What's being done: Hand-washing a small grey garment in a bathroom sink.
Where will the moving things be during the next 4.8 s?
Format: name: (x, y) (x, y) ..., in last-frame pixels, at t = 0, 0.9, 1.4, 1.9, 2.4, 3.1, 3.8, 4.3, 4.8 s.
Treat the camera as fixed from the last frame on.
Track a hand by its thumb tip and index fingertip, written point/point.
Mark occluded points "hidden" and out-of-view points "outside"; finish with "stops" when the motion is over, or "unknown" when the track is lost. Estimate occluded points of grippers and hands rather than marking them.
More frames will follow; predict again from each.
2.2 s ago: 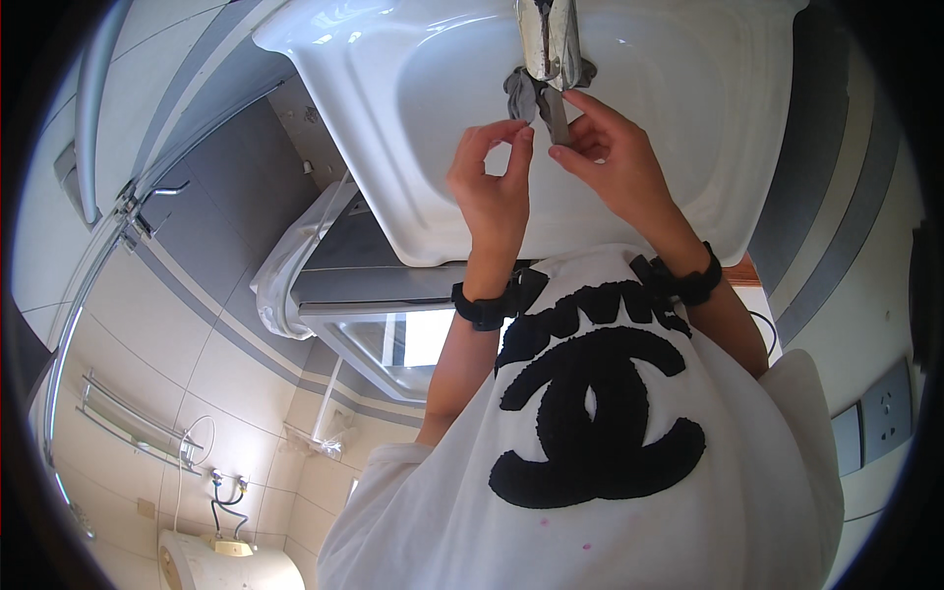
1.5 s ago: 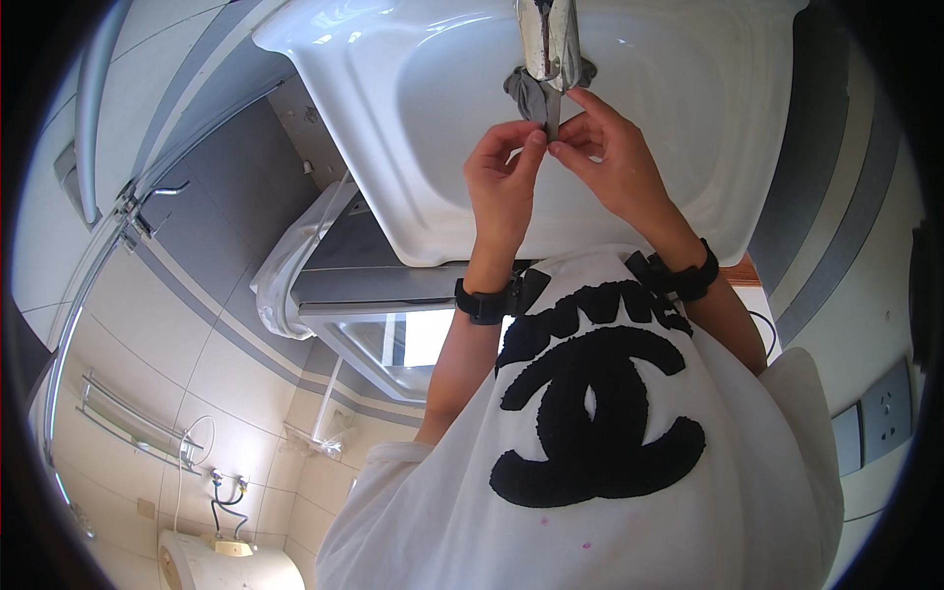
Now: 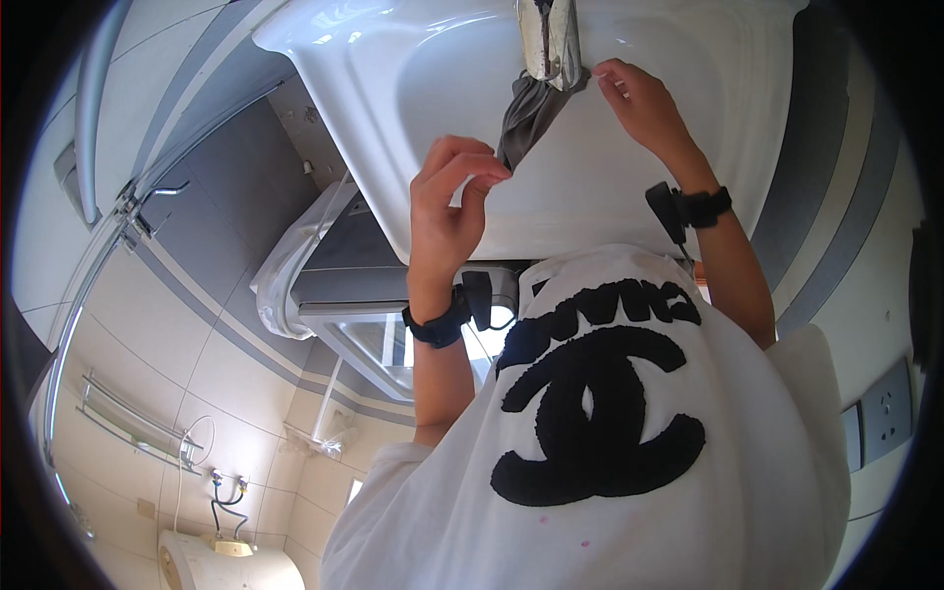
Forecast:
small grey garment: (533, 112) (556, 138) (554, 136) (571, 142) (566, 142) (570, 120) (570, 118) (564, 116) (557, 99)
left hand: (487, 172)/(498, 169) (549, 236)/(558, 234) (533, 240)/(540, 237) (520, 225)/(524, 221) (514, 229)/(520, 222) (520, 181)/(520, 178) (490, 167)/(491, 163) (514, 186)/(522, 184) (435, 163)/(438, 163)
right hand: (602, 79)/(600, 70) (609, 106)/(615, 101) (575, 95)/(580, 90) (633, 132)/(639, 121) (603, 111)/(609, 100) (629, 93)/(623, 86) (624, 99)/(633, 94) (629, 80)/(636, 75) (665, 76)/(667, 71)

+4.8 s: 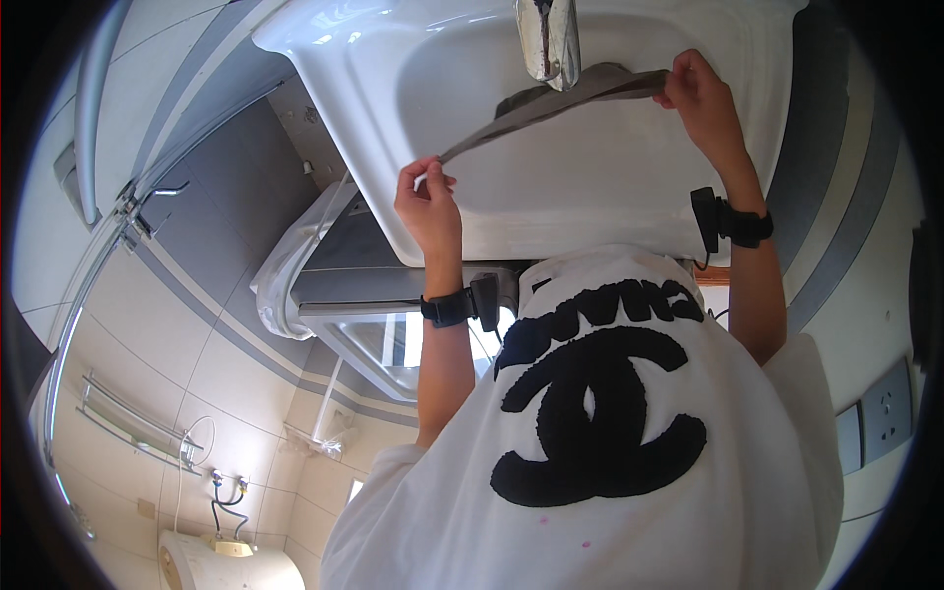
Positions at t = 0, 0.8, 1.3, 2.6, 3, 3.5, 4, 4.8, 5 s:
small grey garment: (561, 100) (559, 127) (543, 149) (602, 123) (616, 112) (607, 117) (615, 112) (616, 104) (616, 99)
left hand: (437, 164)/(440, 164) (402, 184)/(399, 181) (406, 174)/(406, 170) (585, 168)/(577, 141) (562, 151)/(554, 149) (552, 144)/(540, 133) (537, 149)/(529, 136) (534, 136)/(532, 129) (522, 116)/(521, 109)
right hand: (668, 78)/(670, 73) (719, 136)/(710, 123) (682, 157)/(680, 144) (595, 112)/(596, 113) (646, 72)/(651, 79) (650, 70)/(648, 82) (666, 69)/(656, 77) (675, 69)/(670, 73) (671, 69)/(665, 72)

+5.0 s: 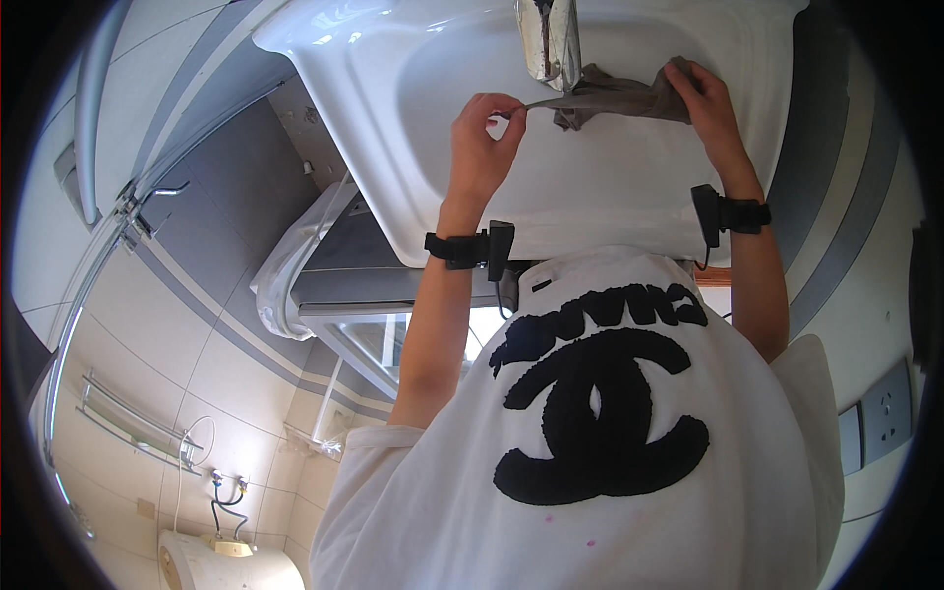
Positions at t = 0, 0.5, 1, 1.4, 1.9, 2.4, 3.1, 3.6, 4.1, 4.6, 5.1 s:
small grey garment: (614, 97) (611, 95) (641, 94) (646, 115) (631, 104) (597, 104) (577, 109) (595, 117) (592, 123) (594, 120) (602, 115)
left hand: (520, 115)/(518, 108) (524, 100)/(526, 99) (556, 109)/(558, 82) (619, 113)/(609, 86) (569, 126)/(564, 120) (572, 143)/(560, 147) (478, 88)/(484, 80) (550, 127)/(550, 118) (545, 138)/(546, 135) (547, 151)/(525, 150) (520, 152)/(504, 149)
right hand: (669, 67)/(663, 70) (672, 65)/(666, 70) (675, 63)/(657, 64) (660, 76)/(638, 81) (672, 72)/(681, 62) (596, 138)/(586, 119) (612, 152)/(607, 141) (609, 173)/(602, 157) (618, 154)/(620, 121) (626, 144)/(642, 118) (647, 120)/(672, 108)

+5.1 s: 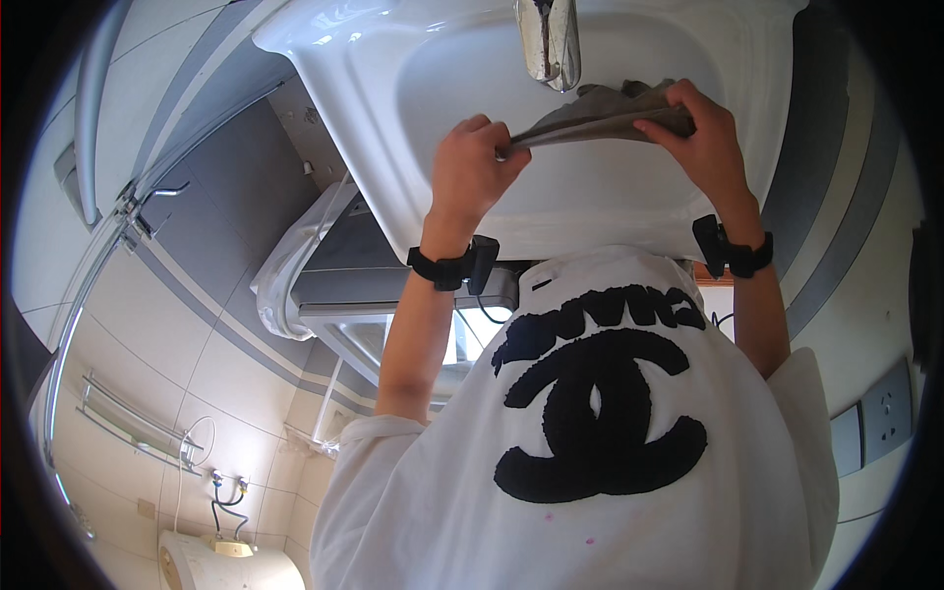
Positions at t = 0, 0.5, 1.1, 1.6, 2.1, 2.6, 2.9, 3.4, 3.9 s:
small grey garment: (602, 115) (606, 120) (617, 124) (614, 111) (612, 102) (604, 101) (608, 112) (603, 110) (564, 116)
left hand: (520, 152)/(504, 149) (548, 174)/(536, 168) (574, 201)/(574, 199) (559, 166)/(542, 172) (530, 140)/(518, 148) (514, 133)/(504, 125) (508, 141)/(503, 142) (477, 156)/(475, 156) (508, 197)/(504, 194)
right hand: (647, 120)/(673, 108) (656, 134)/(659, 100) (677, 88)/(681, 79) (690, 91)/(699, 81) (706, 85)/(717, 70) (697, 101)/(694, 84) (709, 104)/(706, 76) (725, 130)/(717, 118) (649, 171)/(646, 163)

